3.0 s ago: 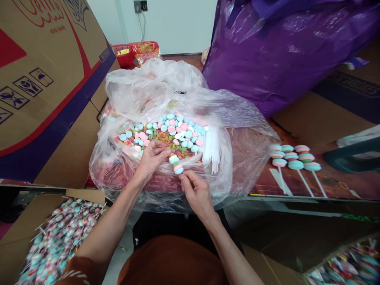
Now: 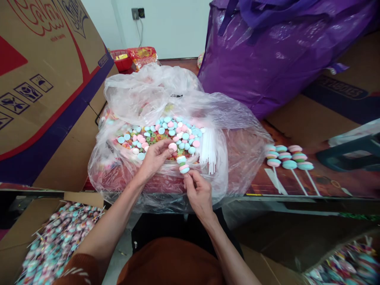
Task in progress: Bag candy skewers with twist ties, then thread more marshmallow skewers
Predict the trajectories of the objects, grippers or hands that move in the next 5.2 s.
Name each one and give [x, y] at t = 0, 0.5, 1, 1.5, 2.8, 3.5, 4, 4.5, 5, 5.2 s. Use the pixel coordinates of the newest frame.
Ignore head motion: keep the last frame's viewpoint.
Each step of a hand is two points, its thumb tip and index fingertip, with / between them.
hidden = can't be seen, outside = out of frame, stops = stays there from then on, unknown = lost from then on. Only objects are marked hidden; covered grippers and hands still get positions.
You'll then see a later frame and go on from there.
marshmallow candy skewer: [183, 166] [180, 168] [179, 167] [179, 167] [175, 165] [245, 155] [296, 161] [293, 163] stops
pink and white marshmallow: [173, 147] [171, 147] [171, 148] [172, 151] [170, 154] [240, 141] hidden hidden hidden hidden
left hand: [178, 150]/[175, 144] [171, 147]/[172, 142] [172, 148]/[172, 144] [171, 154]/[174, 148] [168, 155]/[169, 145] [158, 149]/[159, 142] [143, 156]/[146, 152] [154, 160]/[160, 158] [153, 162]/[155, 152] [157, 160]/[154, 154]
right hand: [186, 174]/[183, 182] [184, 176]/[182, 184] [184, 175]/[182, 185] [183, 174]/[183, 185] [180, 174]/[176, 180] [253, 171]/[243, 172] [283, 166]/[287, 163] [208, 150]/[207, 151] [209, 149]/[211, 151] [212, 156]/[212, 158]

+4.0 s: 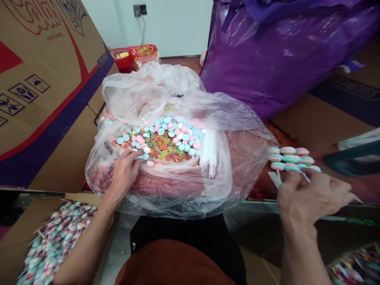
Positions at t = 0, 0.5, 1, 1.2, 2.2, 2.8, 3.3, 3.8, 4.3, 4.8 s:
white stick skewer with marshmallows: hidden hidden [210, 157] [212, 161] [165, 181] [162, 181] [173, 169] [181, 172] [183, 173] [184, 173]
pink and blue marshmallow: [150, 163] [150, 162] [150, 160] [151, 159] [152, 157] [155, 161] [169, 160] [180, 165] [182, 165] [183, 165]
left hand: [142, 158]/[145, 154] [152, 162]/[159, 159] [152, 163]/[154, 153] [156, 163]/[152, 156] [152, 158]/[153, 152] [152, 163]/[155, 157] [158, 159]/[166, 154] [166, 154]/[171, 153] [172, 157]/[176, 157] [169, 155]/[176, 149]
right hand: [288, 170]/[291, 167] [209, 152]/[207, 153] [210, 151]/[212, 153] [212, 159]/[212, 161] [165, 185]/[163, 188] [158, 173]/[159, 184] [169, 165]/[169, 173] [179, 171]/[177, 173] [182, 173]/[178, 172] [184, 175]/[180, 173]

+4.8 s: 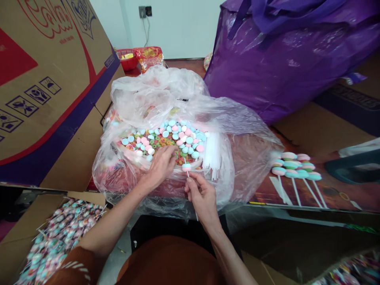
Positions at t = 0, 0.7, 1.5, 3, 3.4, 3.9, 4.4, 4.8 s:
white stick skewer with marshmallows: [188, 175] [178, 170] [171, 171] [196, 164] [188, 160] [184, 163] [178, 171] [173, 175]
pink and blue marshmallow: [186, 167] [175, 163] [168, 165] [196, 160] [188, 156] [183, 158] [177, 169] [173, 174]
pink and white marshmallow: hidden hidden hidden [179, 151] [173, 163] [174, 166] [162, 157] [162, 156]
left hand: [173, 157]/[180, 151] [171, 156]/[173, 153] [165, 155]/[162, 155] [182, 151]/[182, 148] [178, 169]/[178, 160] [175, 166]/[177, 165] [163, 156]/[161, 150] [163, 158]/[162, 150]
right hand: [188, 177]/[184, 175] [178, 174]/[176, 183] [171, 175]/[172, 186] [192, 166]/[190, 168] [181, 162]/[182, 166] [179, 165]/[178, 167] [178, 177]/[174, 183] [174, 182]/[171, 189]

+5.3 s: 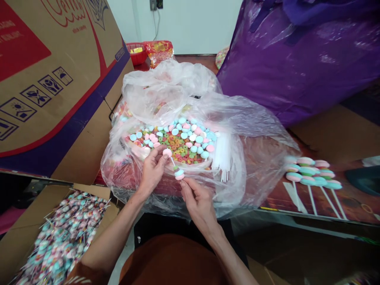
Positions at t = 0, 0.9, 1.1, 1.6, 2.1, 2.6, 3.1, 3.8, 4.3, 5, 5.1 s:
white stick skewer with marshmallows: [180, 176] [177, 172] [181, 171] [198, 170] [194, 169] [185, 168] [184, 169] [207, 166] stops
pink and blue marshmallow: [179, 175] [177, 171] [181, 170] [198, 171] [195, 171] [185, 170] [185, 171] [207, 168] stops
pink and white marshmallow: [167, 154] [173, 159] [181, 163] [196, 162] [193, 160] [182, 159] [181, 162] [206, 158] stops
white pastel marshmallow: hidden hidden hidden hidden hidden hidden hidden hidden [191, 146] [189, 159] [191, 159]
green gummy ring: hidden hidden hidden hidden hidden [176, 149] [178, 155] [204, 153] stops
left hand: [169, 154]/[168, 148] [172, 162]/[177, 156] [177, 166]/[185, 161] [186, 152]/[190, 147] [183, 145]/[183, 141] [179, 148]/[178, 145] [181, 155]/[176, 149] [192, 146]/[196, 144] [187, 149]/[190, 144] [189, 154]/[191, 155] [191, 157]/[193, 159]
right hand: [183, 183]/[175, 183] [178, 176]/[176, 186] [180, 172]/[179, 183] [198, 175]/[194, 182] [195, 175]/[190, 183] [186, 174]/[183, 183] [186, 177]/[183, 183] [206, 172]/[201, 181] stops

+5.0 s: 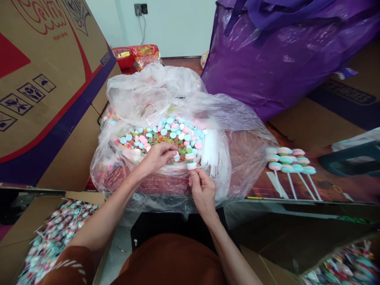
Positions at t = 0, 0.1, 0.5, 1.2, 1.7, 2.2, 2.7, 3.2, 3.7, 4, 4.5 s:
white stick skewer with marshmallows: [191, 164] [192, 164] [193, 164] [171, 169] [170, 168] [169, 169] [166, 164] [175, 165] [309, 160] [311, 166] [311, 166]
pink and blue marshmallow: [192, 166] [193, 166] [193, 166] [173, 173] [173, 173] [172, 173] [168, 169] [178, 170] [312, 164] stops
pink and white marshmallow: [191, 157] [191, 156] [192, 157] [168, 163] [168, 164] [167, 164] [165, 162] [174, 162] [310, 156] stops
white pastel marshmallow: [176, 157] [178, 157] [176, 158] [161, 151] [161, 152] [162, 154] [164, 155] [170, 155] [308, 148] [305, 151] [305, 151]
white and blue marshmallow: hidden hidden hidden hidden hidden hidden hidden hidden [150, 151] [155, 150] [192, 149]
green gummy ring: [189, 150] [190, 150] [190, 150] [165, 158] [165, 159] [165, 160] [165, 159] [172, 159] hidden hidden hidden
left hand: [177, 152]/[180, 154] [180, 155]/[182, 157] [175, 160]/[177, 157] [164, 151]/[162, 149] [164, 154]/[162, 149] [162, 155]/[163, 152] [162, 156]/[165, 153] [160, 155]/[161, 147] [151, 152]/[151, 148] [156, 151]/[154, 148] [190, 150]/[193, 149]
right hand: [193, 171]/[188, 176] [194, 171]/[189, 178] [193, 171]/[190, 178] [176, 179]/[171, 183] [176, 179]/[170, 183] [175, 178]/[171, 184] [169, 173]/[166, 181] [180, 176]/[178, 187] [310, 171]/[305, 169] [275, 163]/[269, 160] [209, 146]/[206, 146]

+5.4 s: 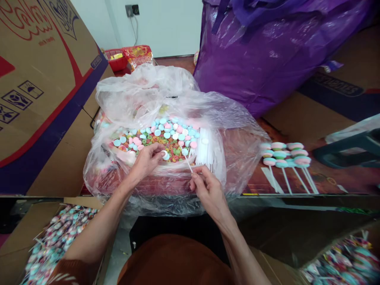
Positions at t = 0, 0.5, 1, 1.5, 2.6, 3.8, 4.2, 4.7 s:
white skewer stick: [189, 165] [183, 169] [177, 174] [170, 176] [184, 171] [177, 173] [173, 172] [201, 169]
white and blue marshmallow: [164, 154] [168, 159] [162, 154] [161, 158] [181, 163] [173, 165] [169, 167] [201, 165]
left hand: [164, 154]/[166, 153] [166, 158]/[172, 157] [164, 157]/[161, 151] [161, 160]/[163, 154] [173, 152]/[174, 149] [170, 156]/[168, 154] [169, 161]/[161, 154] [186, 143]/[190, 142]
right hand: [193, 173]/[191, 177] [189, 178]/[188, 183] [184, 184]/[178, 183] [174, 183]/[167, 182] [186, 175]/[180, 173] [179, 176]/[175, 181] [174, 175]/[171, 181] [201, 171]/[197, 177]

